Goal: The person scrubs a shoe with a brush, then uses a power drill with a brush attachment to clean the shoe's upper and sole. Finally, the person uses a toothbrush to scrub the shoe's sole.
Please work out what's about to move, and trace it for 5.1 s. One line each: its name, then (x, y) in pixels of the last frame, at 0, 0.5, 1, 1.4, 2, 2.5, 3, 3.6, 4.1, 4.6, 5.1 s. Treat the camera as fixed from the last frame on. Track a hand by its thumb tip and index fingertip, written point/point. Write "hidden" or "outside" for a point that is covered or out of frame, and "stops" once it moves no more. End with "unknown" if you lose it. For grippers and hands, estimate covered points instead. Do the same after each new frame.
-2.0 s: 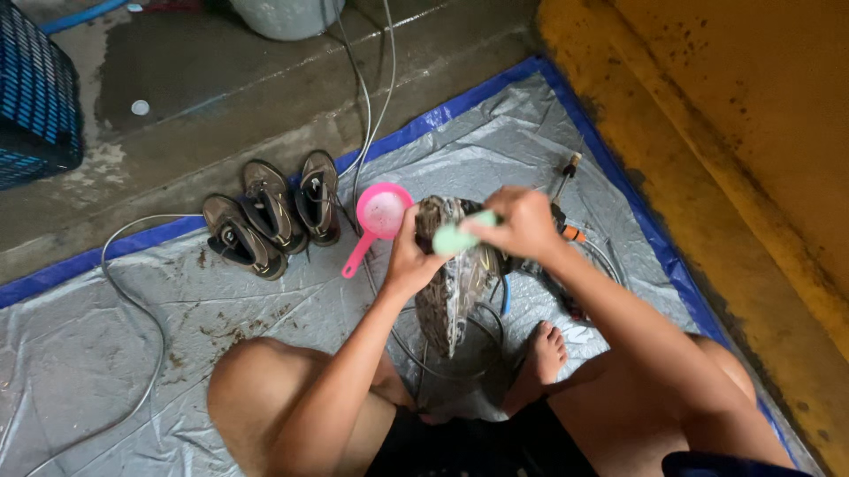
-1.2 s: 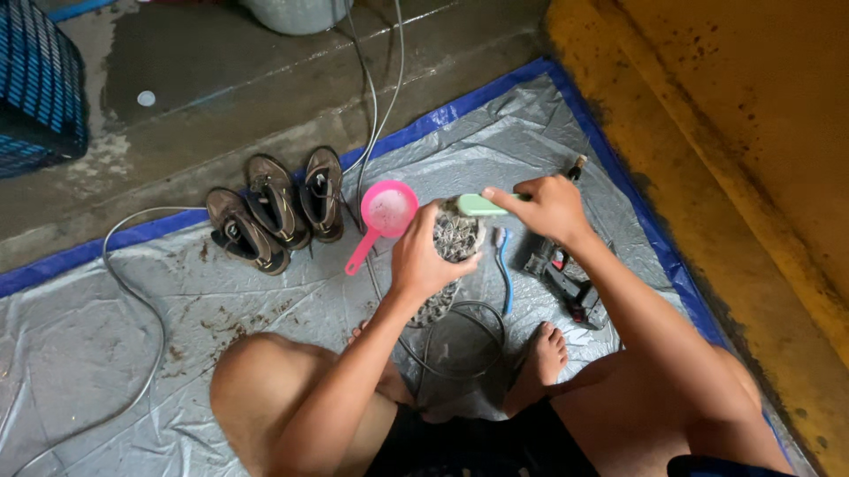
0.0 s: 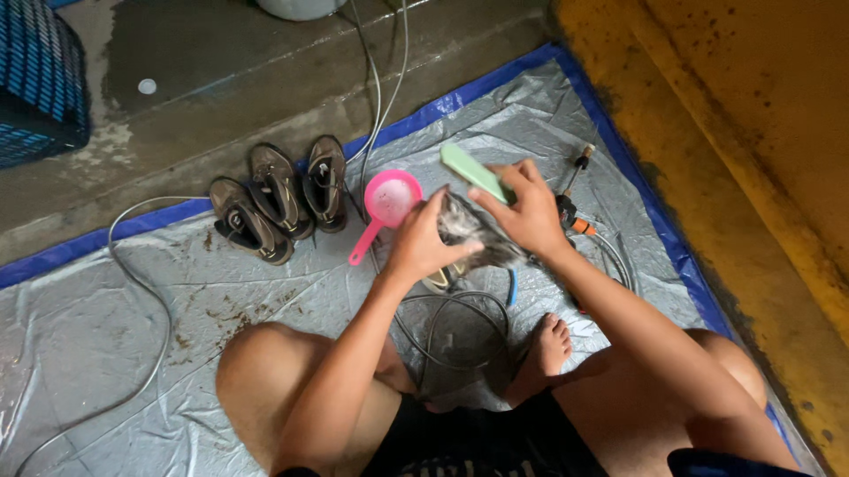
brown hiking shoe: (467, 238) (436, 227) (442, 226) (426, 216) (451, 206) (457, 209) (463, 207) (485, 199) (467, 180) (456, 172) (462, 175)
light green scrub brush: (475, 174) (474, 205) (452, 199) (465, 202) (460, 209) (478, 203) (507, 167) (559, 141) (482, 183) (453, 219) (470, 190)
left hand: (479, 253)/(449, 188) (454, 221)/(406, 175) (460, 232)/(425, 187) (449, 223)/(402, 178) (447, 234)/(408, 183) (455, 245)/(429, 182) (454, 245)/(424, 185) (467, 270)/(430, 197) (471, 254)/(436, 204) (447, 249)/(410, 194) (450, 248)/(415, 190)
right hand: (473, 196)/(484, 169) (483, 206)/(486, 211) (463, 191)/(482, 204) (473, 199)/(486, 214) (463, 207)/(487, 211) (478, 206)/(505, 203) (495, 175)/(523, 188) (515, 163)/(535, 166) (489, 205)/(496, 158) (463, 234)/(457, 213) (484, 207)/(480, 186)

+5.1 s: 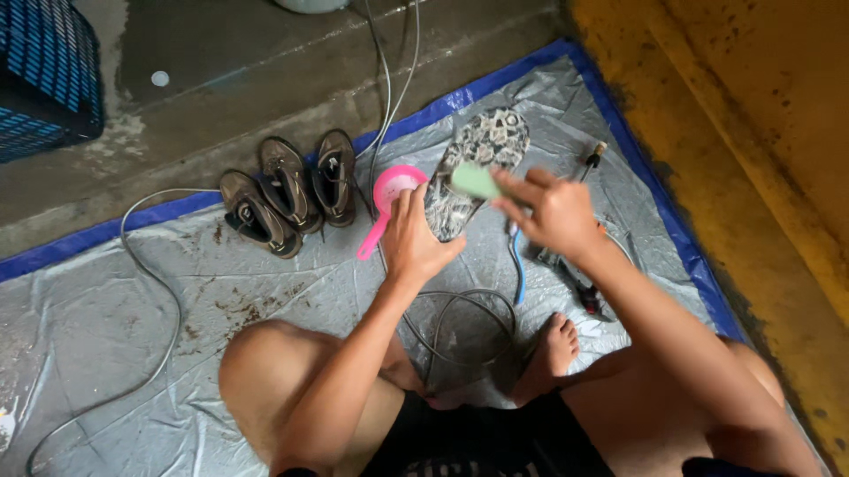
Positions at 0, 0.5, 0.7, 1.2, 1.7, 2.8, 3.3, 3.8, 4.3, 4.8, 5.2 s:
brown hiking shoe: (475, 170) (482, 177) (489, 179) (468, 202) (478, 189) (474, 193) (490, 184) (479, 216) (469, 229) stops
light green scrub brush: (483, 184) (479, 173) (464, 195) (479, 186) (505, 162) (512, 153) (560, 139) (534, 149) (462, 209) (486, 168) (476, 190)
left hand: (461, 243)/(427, 184) (460, 246)/(434, 189) (459, 249)/(437, 198) (451, 248)/(449, 202) (460, 243)/(432, 201) (463, 246)/(426, 203) (478, 250)/(435, 207) (490, 232)/(457, 172) (480, 235)/(448, 181) (482, 230)/(446, 173) (482, 233)/(449, 180)
right hand: (497, 202)/(493, 181) (490, 190)/(489, 166) (473, 212)/(471, 189) (488, 207)/(490, 196) (514, 183)/(517, 162) (515, 175)/(519, 148) (518, 160)/(536, 175) (499, 189)/(520, 188) (473, 219)/(474, 196) (500, 185)/(499, 158) (491, 203)/(488, 180)

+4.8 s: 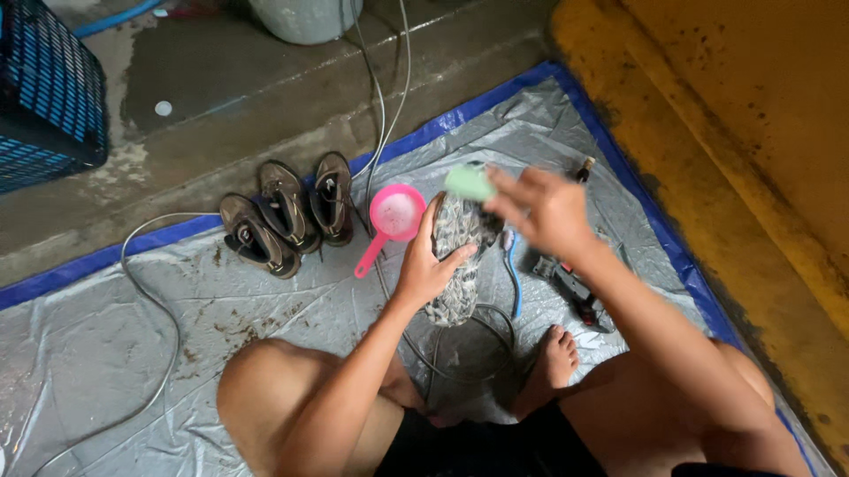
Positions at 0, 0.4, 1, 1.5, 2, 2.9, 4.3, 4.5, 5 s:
brown hiking shoe: (459, 244) (464, 243) (469, 244) (436, 234) (449, 246) (452, 272) (436, 287) stops
light green scrub brush: (476, 186) (468, 207) (503, 162) (475, 241) (491, 210) (489, 254) (515, 277) (502, 262) (440, 243)
black cordless drill-style washer gun: (560, 269) (560, 269) (560, 269) (560, 269) (560, 269) (560, 269) (598, 255) (604, 234) (588, 295)
left hand: (475, 246)/(438, 191) (476, 249)/(442, 198) (477, 250)/(440, 197) (432, 205)/(401, 193) (445, 206)/(419, 190) (449, 270)/(433, 257) (527, 262)/(520, 257) (514, 250)/(506, 241) (443, 213)/(429, 210)
right hand: (490, 202)/(488, 176) (482, 219)/(479, 198) (511, 178)/(517, 153) (480, 253)/(479, 233) (467, 238)/(479, 213) (482, 246)/(480, 261) (559, 285)/(569, 270) (553, 266)/(569, 246) (548, 294)/(531, 259)

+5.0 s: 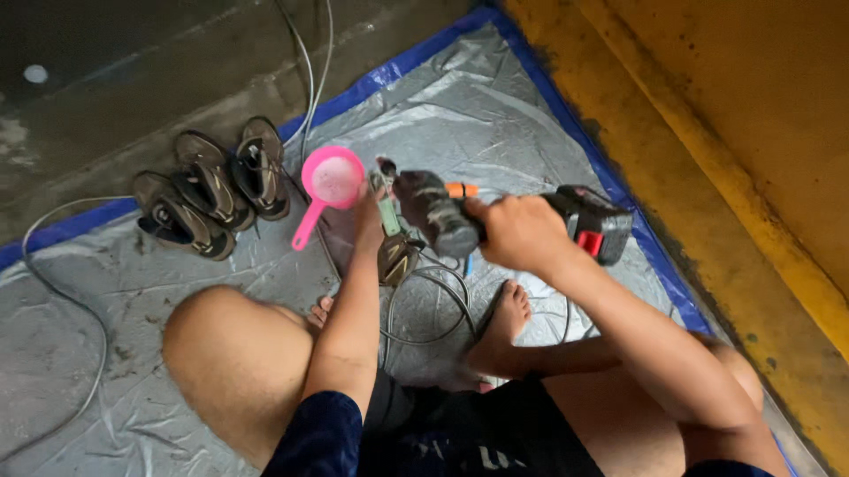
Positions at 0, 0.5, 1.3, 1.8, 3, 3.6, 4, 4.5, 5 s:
brown hiking shoe: (395, 254) (395, 254) (395, 254) (395, 254) (395, 254) (395, 254) (395, 254) (395, 254) (372, 233)
light green scrub brush: (385, 207) (361, 229) (363, 237) (360, 235) (372, 226) (434, 209) (448, 193) (444, 205) (444, 205)
black cordless drill-style washer gun: (488, 223) (466, 275) (472, 288) (472, 284) (501, 260) (557, 232) (553, 226) (532, 226) (516, 262)
left hand: (384, 174)/(371, 173) (365, 192)/(365, 188) (373, 195)/(373, 193) (375, 193)/(371, 192) (402, 200)/(401, 195) (448, 205)/(451, 192) (450, 208)/(447, 188) (454, 217)/(446, 202) (412, 265)/(398, 235)
right hand: (486, 244)/(467, 209) (490, 292)/(465, 251) (497, 300)/(471, 268) (503, 300)/(477, 278) (528, 280)/(500, 261) (573, 266)/(547, 242) (564, 255)/(541, 240) (542, 249)/(528, 230) (526, 265)/(504, 239)

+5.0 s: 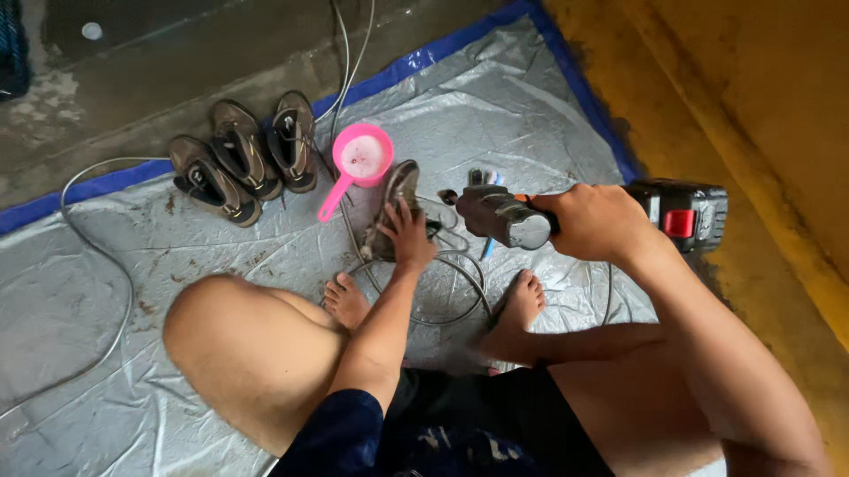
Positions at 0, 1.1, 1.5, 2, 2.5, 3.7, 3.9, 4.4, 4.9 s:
brown hiking shoe: (394, 209) (434, 191) (436, 192) (436, 192) (436, 192) (440, 185) (440, 185) (425, 157) (426, 158)
black cordless drill-style washer gun: (554, 219) (573, 186) (555, 188) (564, 200) (565, 203) (571, 205) (586, 200) (602, 197) (581, 203)
left hand: (432, 242)/(421, 211) (432, 203)/(448, 186) (433, 171)/(438, 166) (438, 178)/(435, 162) (437, 174)/(439, 156) (438, 239)/(444, 164) (446, 233)/(448, 170) (436, 201)/(452, 154) (433, 209)/(454, 162)
right hand: (555, 235)/(533, 211) (577, 203)/(550, 177) (566, 211)/(539, 184) (579, 223)/(547, 198) (582, 226)/(547, 199) (582, 229)/(551, 198) (599, 223)/(566, 191) (609, 211)/(589, 200) (590, 219)/(563, 196)

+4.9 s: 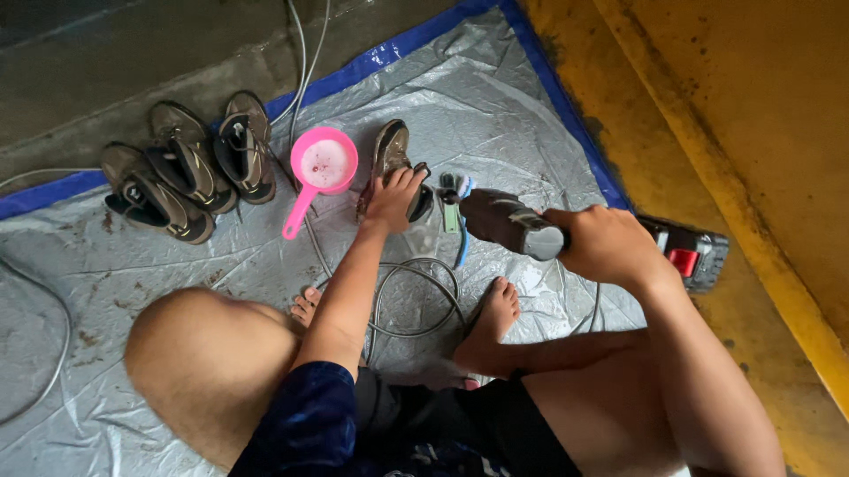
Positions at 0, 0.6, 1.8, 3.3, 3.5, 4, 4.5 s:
black cordless drill-style washer gun: (557, 235) (563, 236) (559, 233) (517, 228) (478, 236) (467, 240) (470, 235)
left hand: (403, 223)/(424, 174) (399, 220)/(423, 172) (380, 165)/(386, 155) (416, 169)/(418, 149) (418, 178)/(415, 155) (406, 184)/(405, 157) (411, 186)/(413, 161)
right hand: (567, 253)/(539, 225) (570, 256)/(542, 226) (578, 250)/(549, 234) (521, 246)/(506, 225) (477, 247)/(468, 233) (462, 249)/(455, 240) (467, 246)/(457, 234)

